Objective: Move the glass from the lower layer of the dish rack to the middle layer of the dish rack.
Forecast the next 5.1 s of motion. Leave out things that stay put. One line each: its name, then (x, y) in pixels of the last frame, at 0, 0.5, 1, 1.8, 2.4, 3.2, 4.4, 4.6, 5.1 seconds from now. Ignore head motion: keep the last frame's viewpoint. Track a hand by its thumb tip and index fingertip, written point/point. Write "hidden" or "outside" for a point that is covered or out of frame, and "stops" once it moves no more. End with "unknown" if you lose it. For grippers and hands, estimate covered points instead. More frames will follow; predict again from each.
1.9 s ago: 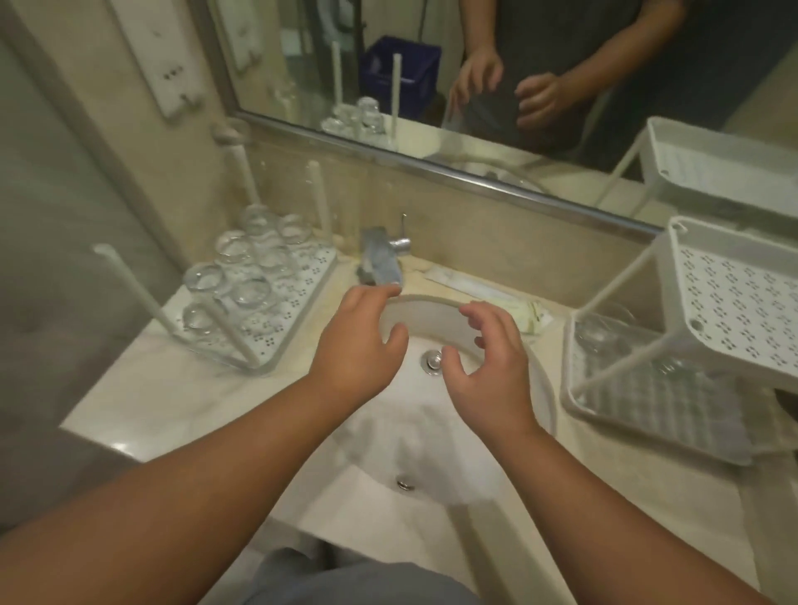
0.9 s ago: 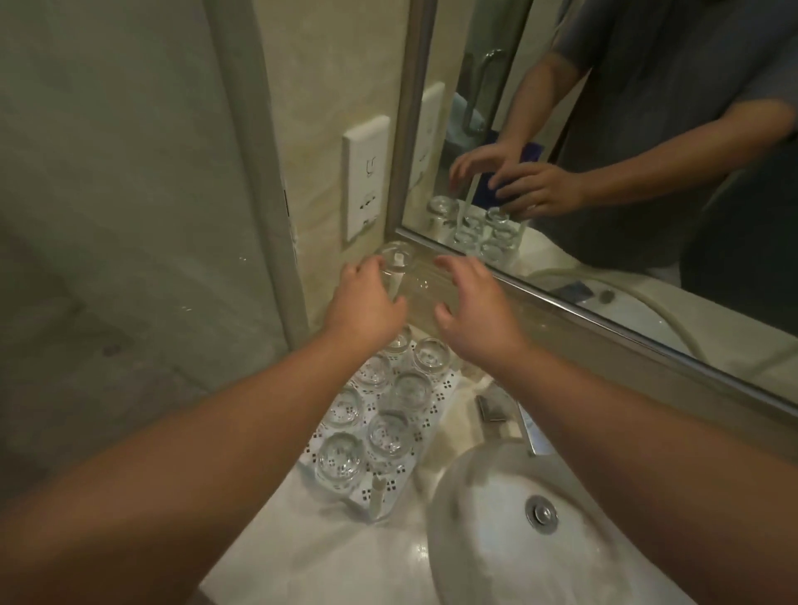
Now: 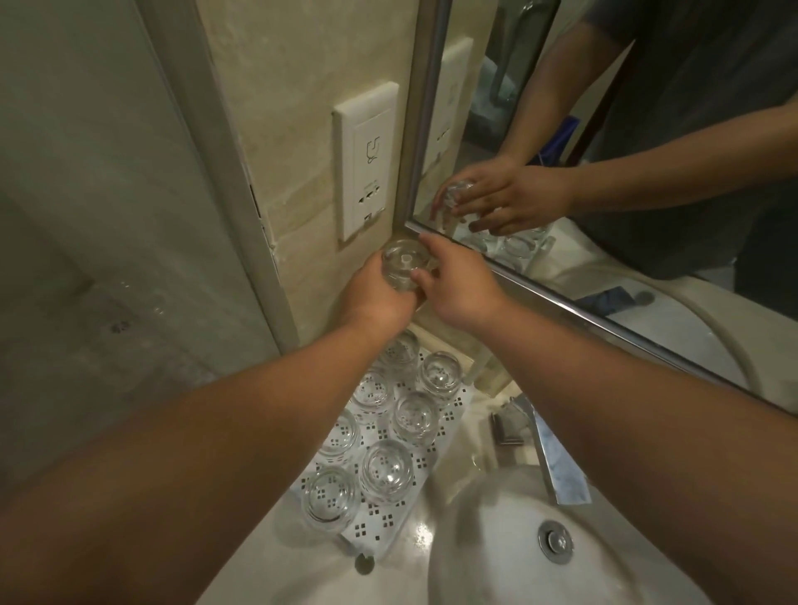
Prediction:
clear drinking glass: (405, 264) (414, 235) (445, 284) (526, 470) (557, 524) (699, 553) outside outside outside
left hand: (432, 281)/(413, 266) (440, 252)/(422, 226) (495, 331)/(468, 292) (529, 555)/(491, 419) (500, 470)/(584, 531) (784, 586)/(670, 453) outside outside outside
right hand: (411, 269)/(419, 231) (427, 241)/(439, 197) (456, 294)/(485, 217) (507, 553)/(528, 419) outside/(579, 533) outside outside outside outside

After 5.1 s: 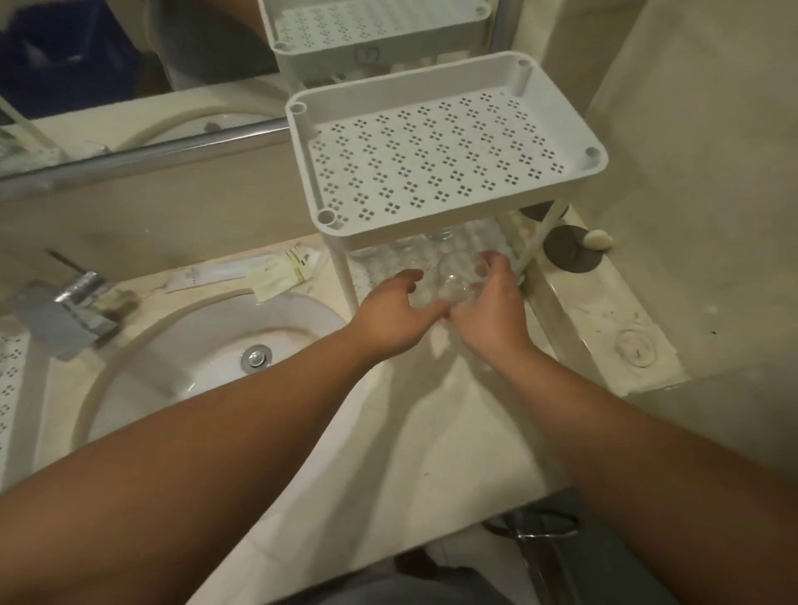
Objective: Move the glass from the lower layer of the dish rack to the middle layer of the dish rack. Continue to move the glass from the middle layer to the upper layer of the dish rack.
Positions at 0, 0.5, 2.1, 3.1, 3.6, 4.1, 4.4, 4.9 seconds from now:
clear drinking glass: (456, 282) (474, 252) (482, 241) (470, 243) (470, 243) hidden hidden hidden
left hand: (449, 297)/(419, 267) (408, 337)/(399, 327) (409, 334)/(402, 325) (321, 376)/(320, 342) (81, 408)/(73, 360) outside outside outside
right hand: (435, 299)/(479, 253) (458, 268)/(493, 238) (479, 240)/(504, 218) (374, 331)/(387, 307) (128, 396)/(120, 358) outside outside outside

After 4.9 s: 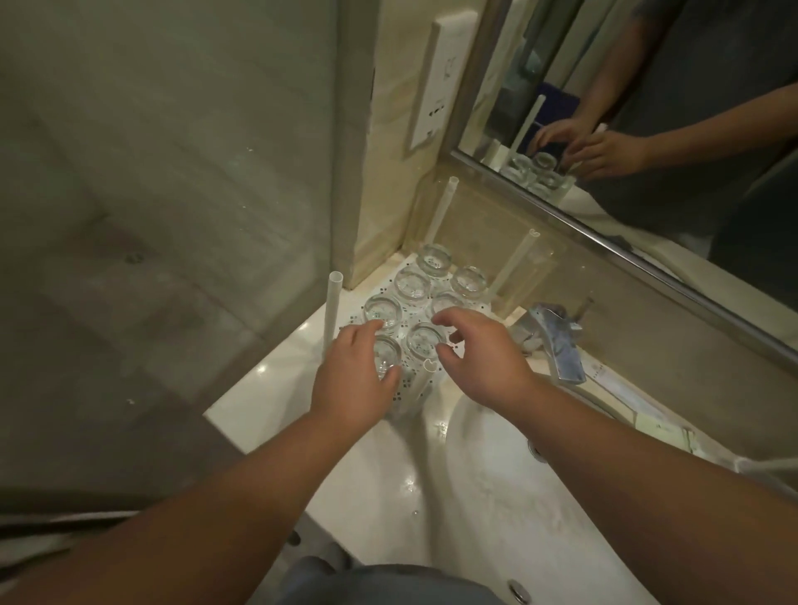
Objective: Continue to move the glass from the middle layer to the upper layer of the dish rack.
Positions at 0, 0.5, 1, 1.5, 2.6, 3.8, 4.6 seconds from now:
tall clear drinking glass: (385, 354) (382, 357) (385, 327) (460, 294) (563, 366) outside outside
left hand: (397, 366)/(381, 323) (406, 372)/(376, 337) (414, 352)/(387, 306) (497, 335)/(469, 262) (583, 425)/(556, 335) outside outside
right hand: (438, 345)/(432, 322) (444, 358)/(436, 334) (441, 352)/(435, 330) (494, 281)/(447, 298) (526, 386)/(587, 299) outside outside

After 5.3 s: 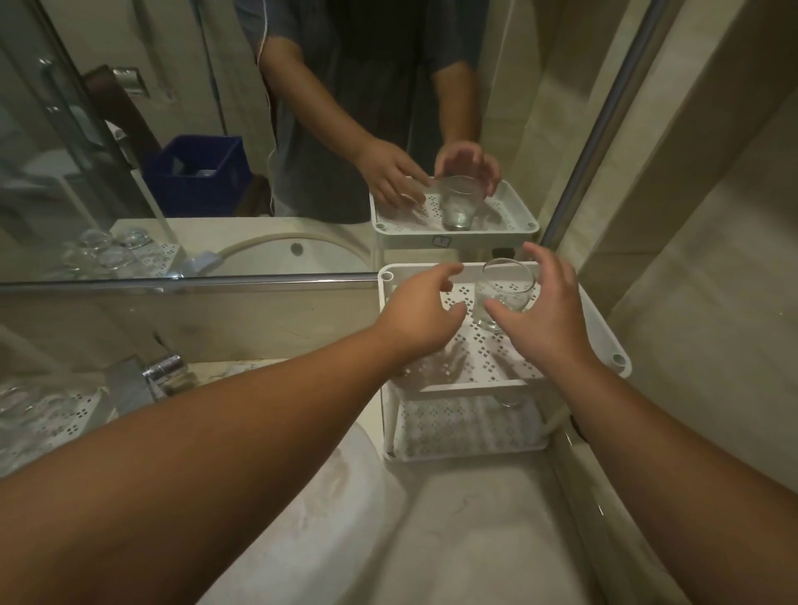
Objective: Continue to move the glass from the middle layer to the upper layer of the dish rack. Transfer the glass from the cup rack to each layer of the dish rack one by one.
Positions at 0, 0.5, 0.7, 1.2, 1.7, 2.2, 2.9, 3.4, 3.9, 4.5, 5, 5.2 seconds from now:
left hand: (465, 301)/(459, 259) (278, 321)/(274, 283) (148, 363)/(144, 315) outside outside outside outside outside outside outside outside outside
right hand: (487, 297)/(523, 243) (304, 322)/(320, 250) (176, 356)/(175, 282) outside outside outside outside outside outside outside outside outside

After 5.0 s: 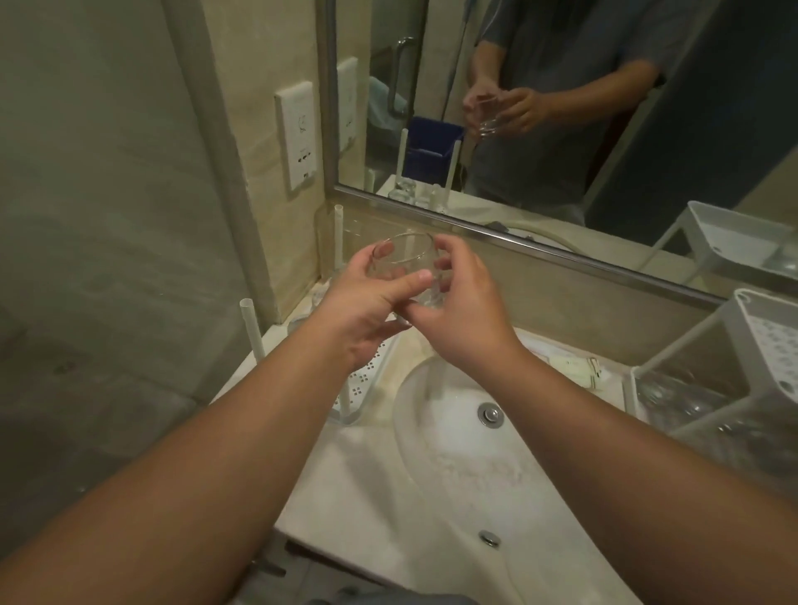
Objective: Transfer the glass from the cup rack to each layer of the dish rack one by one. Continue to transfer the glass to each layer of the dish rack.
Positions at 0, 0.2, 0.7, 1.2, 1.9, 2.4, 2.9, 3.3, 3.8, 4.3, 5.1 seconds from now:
clear drinking glass: (408, 268) (455, 291) (598, 387) (706, 460) (722, 447) (683, 431) (667, 424) (667, 422) (665, 420) (665, 420) hidden
left hand: (432, 281)/(400, 247) (472, 300)/(449, 260) (624, 404)/(610, 355) (747, 487)/(712, 431) (735, 478)/(699, 463) (732, 470)/(708, 417) (735, 470)/(700, 418) (744, 471)/(704, 418) (724, 463)/(687, 419) (628, 454)/(612, 420) (411, 297)/(403, 265)
right hand: (394, 298)/(429, 235) (437, 307)/(479, 255) (584, 395)/(630, 353) (695, 477)/(741, 435) (714, 453)/(758, 433) (676, 441)/(710, 422) (665, 430)/(699, 416) (660, 426)/(696, 419) (669, 436)/(711, 422) (648, 464)/(686, 447) (419, 341)/(440, 298)

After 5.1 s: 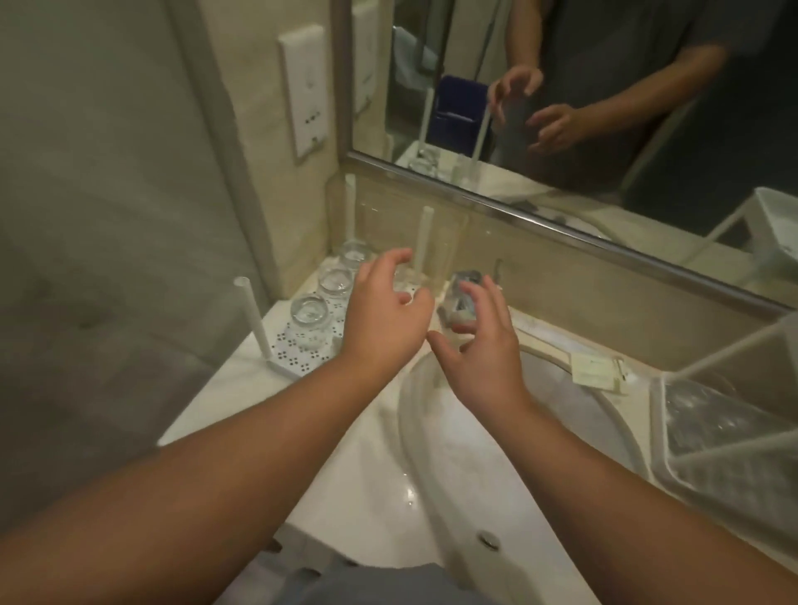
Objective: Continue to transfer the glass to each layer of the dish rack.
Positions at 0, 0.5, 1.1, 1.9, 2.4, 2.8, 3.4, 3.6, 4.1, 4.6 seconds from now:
clear drinking glass: (312, 318) (313, 315) (314, 312) (343, 252) (372, 244) (409, 267) (490, 321) (539, 360) (694, 472) outside
left hand: (421, 288)/(414, 250) (331, 296)/(308, 262) (325, 322)/(309, 289) (358, 268)/(340, 214) (392, 272)/(378, 210) (417, 303)/(390, 233) (496, 367)/(478, 303) (542, 405)/(530, 338) (685, 519)/(681, 440) outside/(767, 474)
right hand: (427, 336)/(454, 289) (357, 296)/(359, 275) (360, 315)/(359, 297) (385, 268)/(372, 291) (418, 251)/(370, 269) (436, 243)/(404, 258) (461, 321)/(498, 270) (512, 360)/(554, 310) (677, 469)/(724, 442) (789, 509)/outside

